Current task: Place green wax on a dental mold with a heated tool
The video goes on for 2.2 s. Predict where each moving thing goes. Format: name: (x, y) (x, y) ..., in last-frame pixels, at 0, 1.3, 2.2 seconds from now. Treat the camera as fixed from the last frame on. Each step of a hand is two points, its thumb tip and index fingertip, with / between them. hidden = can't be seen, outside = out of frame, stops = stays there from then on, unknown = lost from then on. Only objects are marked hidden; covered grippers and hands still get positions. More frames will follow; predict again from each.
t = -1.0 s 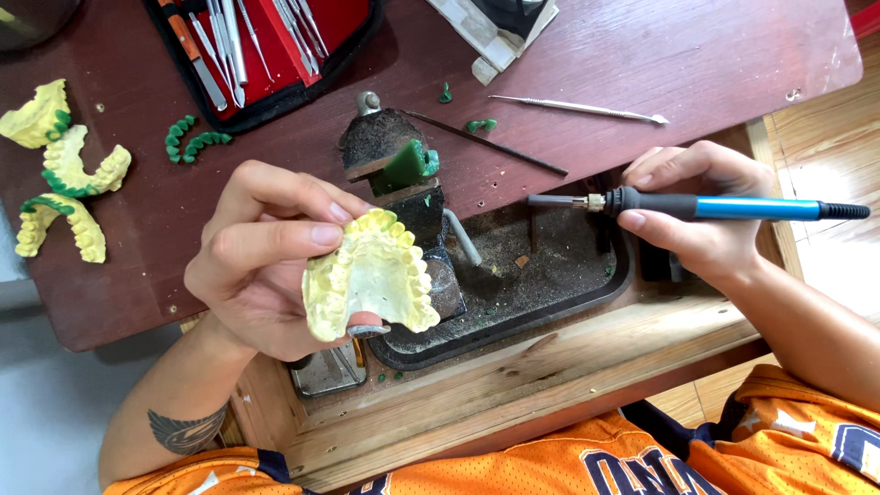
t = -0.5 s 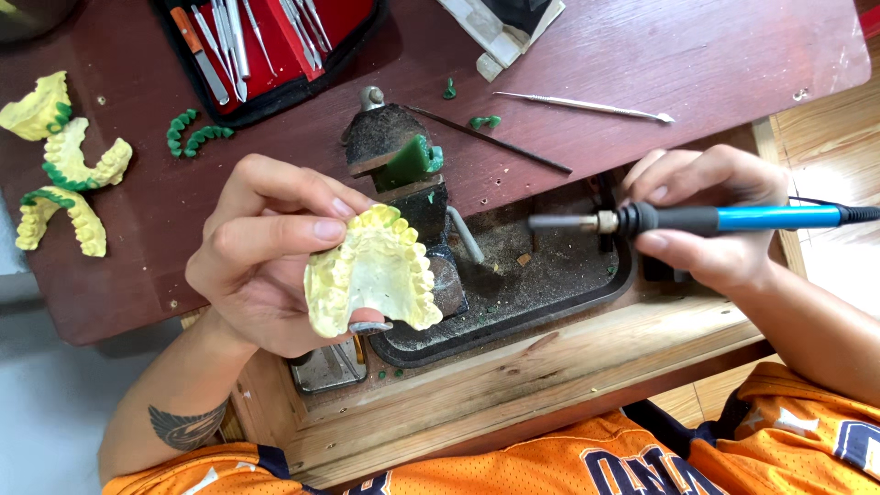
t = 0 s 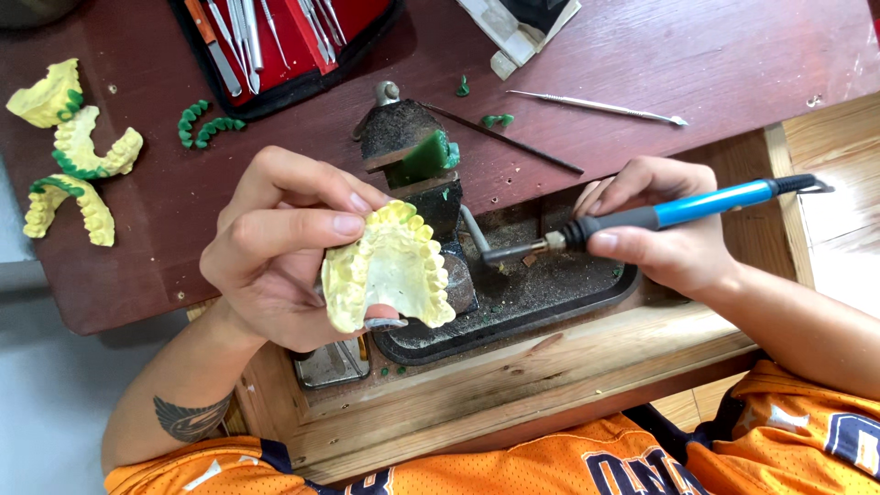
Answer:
blue-handled soldering iron: (656, 216) (664, 216) (754, 136)
right hand: (602, 243)/(607, 216) (594, 235)/(614, 210) (657, 188)/(669, 110)

